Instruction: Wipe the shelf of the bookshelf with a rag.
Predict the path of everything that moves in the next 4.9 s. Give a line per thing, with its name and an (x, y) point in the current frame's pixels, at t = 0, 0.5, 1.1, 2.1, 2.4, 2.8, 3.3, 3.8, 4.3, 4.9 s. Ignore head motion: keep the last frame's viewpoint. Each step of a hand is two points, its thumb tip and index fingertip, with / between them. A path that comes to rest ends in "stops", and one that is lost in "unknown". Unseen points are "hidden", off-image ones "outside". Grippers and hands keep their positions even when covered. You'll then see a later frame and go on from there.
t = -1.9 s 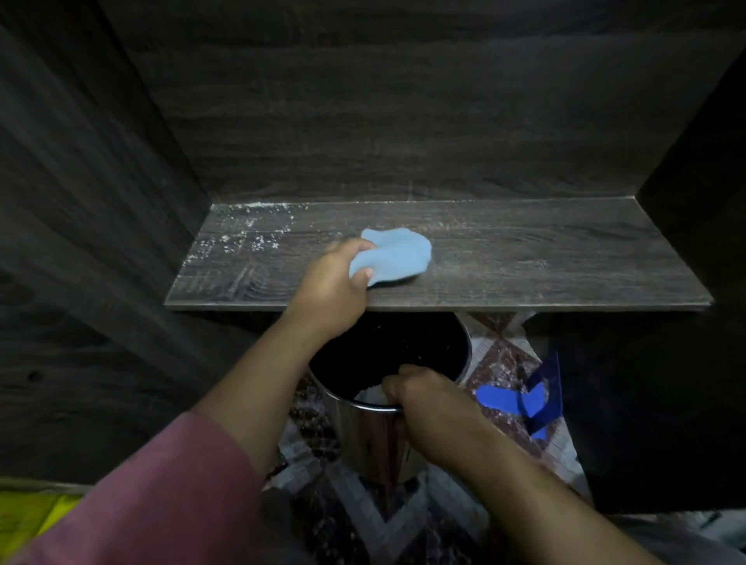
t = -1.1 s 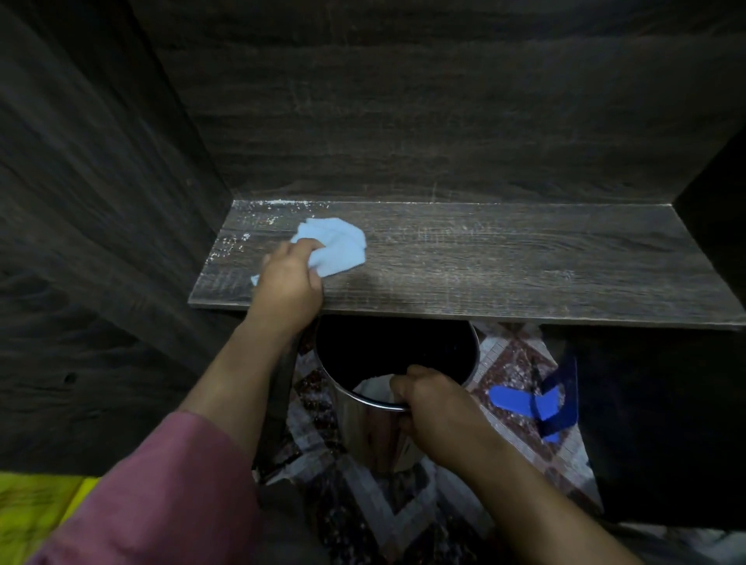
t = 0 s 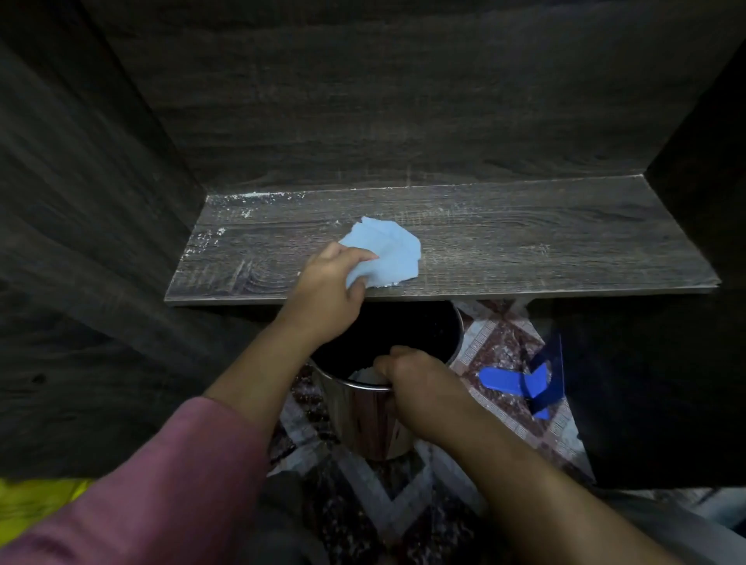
light blue rag: (380, 252) (406, 292) (355, 200) (271, 158) (279, 187) (318, 198) (369, 199) (362, 197) (377, 247) (381, 220)
metal trash bin: (382, 373) (388, 377) (390, 371) (370, 374) (375, 375) (368, 381) (370, 383) (384, 381) (380, 388) (386, 391)
left hand: (357, 280)/(370, 258) (370, 304)/(394, 283) (342, 222)/(346, 201) (257, 194)/(255, 172) (278, 215)/(272, 197) (313, 218)/(314, 194) (344, 207)/(354, 190) (347, 209)/(350, 191) (367, 262)/(367, 255) (361, 223)/(355, 237)
right hand: (388, 379)/(378, 373) (400, 385)/(386, 378) (400, 375)/(389, 369) (386, 377)/(372, 373) (389, 375)/(373, 369) (384, 386)/(367, 378) (384, 388)/(367, 377) (400, 387)/(377, 374) (397, 399)/(384, 388) (411, 396)/(394, 390)

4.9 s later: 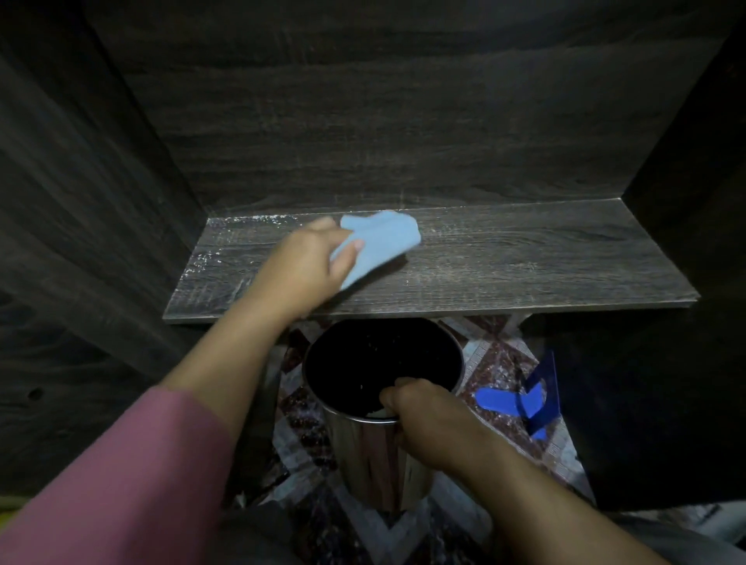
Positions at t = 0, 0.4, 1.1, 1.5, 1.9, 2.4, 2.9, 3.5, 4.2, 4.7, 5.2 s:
light blue rag: (377, 239) (390, 206) (424, 261) (417, 290) (260, 251) (399, 282) (268, 252) (193, 245) (334, 255) (201, 250) (356, 249)
metal trash bin: (382, 408) (389, 398) (386, 406) (387, 412) (385, 409) (394, 413) (368, 403) (339, 388) (346, 398) (363, 398) (378, 397)
left hand: (357, 242)/(351, 255) (377, 221)/(378, 201) (402, 269)/(414, 248) (388, 301)/(402, 281) (265, 277)/(253, 250) (386, 303)/(393, 279) (259, 276)/(253, 251) (196, 272)/(187, 243) (333, 272)/(327, 246) (217, 281)/(198, 248) (346, 269)/(350, 241)
right hand: (407, 412)/(390, 407) (409, 400)/(395, 394) (403, 407)/(387, 399) (407, 409)/(389, 410) (407, 411)/(392, 411) (409, 410)/(393, 409) (388, 403)/(374, 399) (363, 412)/(353, 408) (362, 419)/(349, 411) (380, 423)/(361, 403) (387, 409)/(379, 410)

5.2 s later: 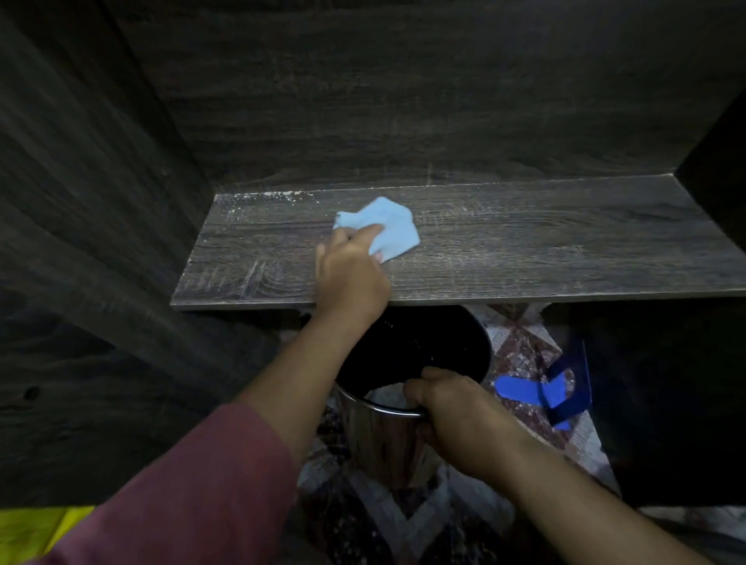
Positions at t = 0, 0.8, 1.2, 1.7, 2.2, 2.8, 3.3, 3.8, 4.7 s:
light blue rag: (382, 228) (411, 237) (429, 281) (365, 226) (395, 287) (311, 181) (338, 208) (300, 165) (408, 269)
metal trash bin: (408, 391) (414, 389) (417, 393) (411, 396) (399, 399) (377, 392) (382, 394) (391, 392) (405, 395)
left hand: (371, 251)/(375, 220) (368, 264)/(403, 229) (389, 299)/(433, 275) (344, 261)/(356, 221) (378, 288)/(391, 270) (298, 215)/(290, 183) (334, 229)/(323, 202) (289, 191)/(272, 186) (388, 277)/(390, 271)
right hand: (418, 404)/(409, 406) (429, 389)/(414, 382) (442, 396)/(421, 386) (435, 396)/(415, 386) (423, 406)/(407, 398) (397, 393)/(382, 390) (402, 395)/(386, 391) (409, 395)/(394, 390) (429, 405)/(409, 396)

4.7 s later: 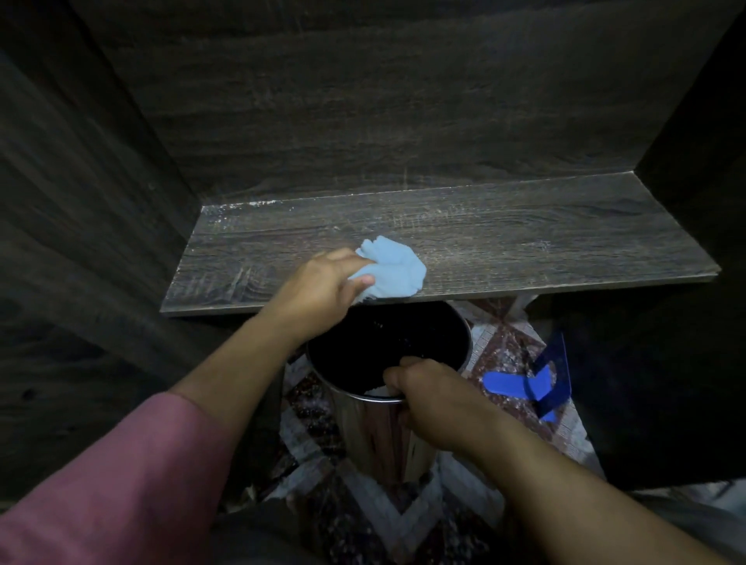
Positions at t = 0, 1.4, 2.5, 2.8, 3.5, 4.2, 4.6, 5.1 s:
light blue rag: (386, 269) (387, 291) (188, 242) (259, 225) (244, 208) (249, 201) (284, 184) (286, 193)
metal trash bin: (387, 388) (391, 399) (339, 393) (344, 395) (348, 394) (356, 387) (354, 383) (368, 382)
left hand: (367, 277)/(369, 272) (384, 297)/(376, 282) (219, 265)/(176, 248) (258, 240)/(238, 232) (232, 227)/(226, 201) (234, 218)/(239, 197) (255, 203)/(273, 178) (274, 208)/(277, 188)
right hand: (409, 397)/(391, 389) (412, 402)/(400, 399) (358, 405)/(343, 403) (369, 409)/(354, 407) (368, 410)/(358, 405) (370, 404)/(371, 404) (364, 404)/(360, 403) (375, 404)/(359, 390)

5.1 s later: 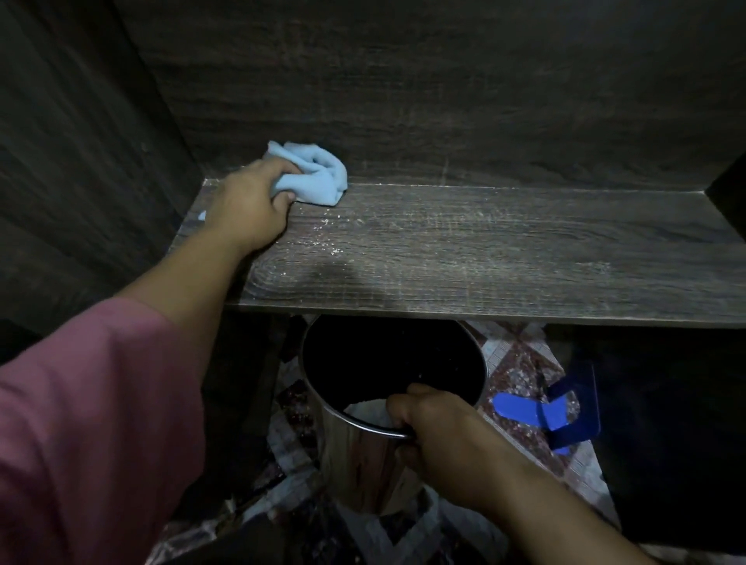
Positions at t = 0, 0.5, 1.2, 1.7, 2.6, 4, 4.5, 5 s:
light blue rag: (305, 174) (340, 160) (397, 235) (441, 319) (426, 266) (431, 309) (415, 254) (294, 227)
metal trash bin: (387, 414) (384, 414) (391, 420) (420, 425) (414, 425) (422, 436) (424, 436) (398, 432)
left hand: (290, 190)/(295, 167) (309, 187)/(327, 163) (386, 261)/(387, 236) (409, 330)/(428, 318) (406, 278)/(401, 261) (418, 309)/(410, 296) (393, 290)/(401, 253) (270, 259)/(265, 225)
right hand: (394, 440)/(377, 424) (396, 435)/(407, 438) (398, 435)/(383, 426) (438, 441)/(423, 438) (437, 436)/(416, 425) (447, 443)/(424, 430) (447, 445)/(437, 444) (426, 444)/(415, 443)

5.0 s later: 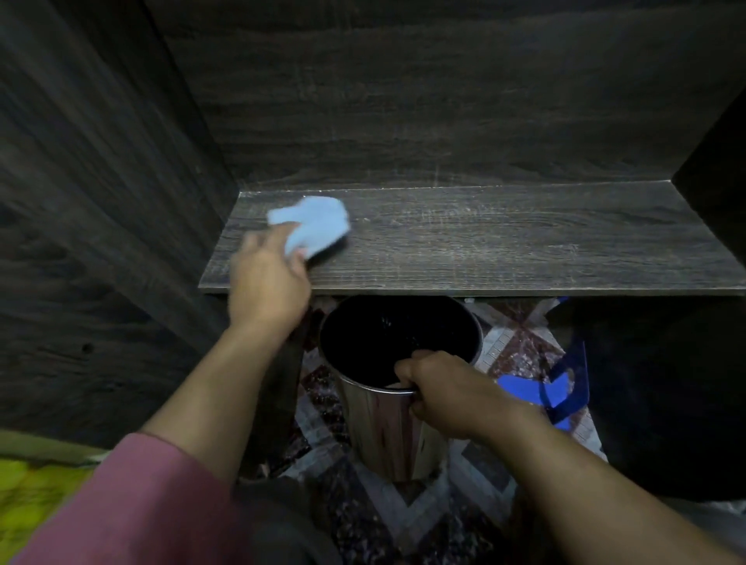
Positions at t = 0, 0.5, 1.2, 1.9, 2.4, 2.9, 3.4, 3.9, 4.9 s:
light blue rag: (312, 225) (351, 256) (243, 175) (258, 185) (325, 220) (292, 191) (314, 195) (344, 201) (369, 218)
metal trash bin: (399, 383) (388, 384) (372, 370) (386, 370) (385, 379) (392, 380) (391, 380) (403, 386) (396, 390)
left hand: (295, 250)/(291, 224) (344, 282)/(337, 261) (248, 203)/(237, 184) (287, 189)/(242, 178) (322, 222)/(307, 227) (290, 195)/(281, 190) (309, 205)/(302, 196) (337, 205)/(346, 196) (360, 227)/(368, 208)
right hand: (422, 394)/(411, 390) (407, 397)/(395, 395) (389, 381)/(380, 379) (402, 393)/(390, 399) (407, 396)/(408, 393) (411, 395)/(399, 392) (410, 394)/(403, 390) (424, 392)/(405, 389) (411, 391)/(393, 383)

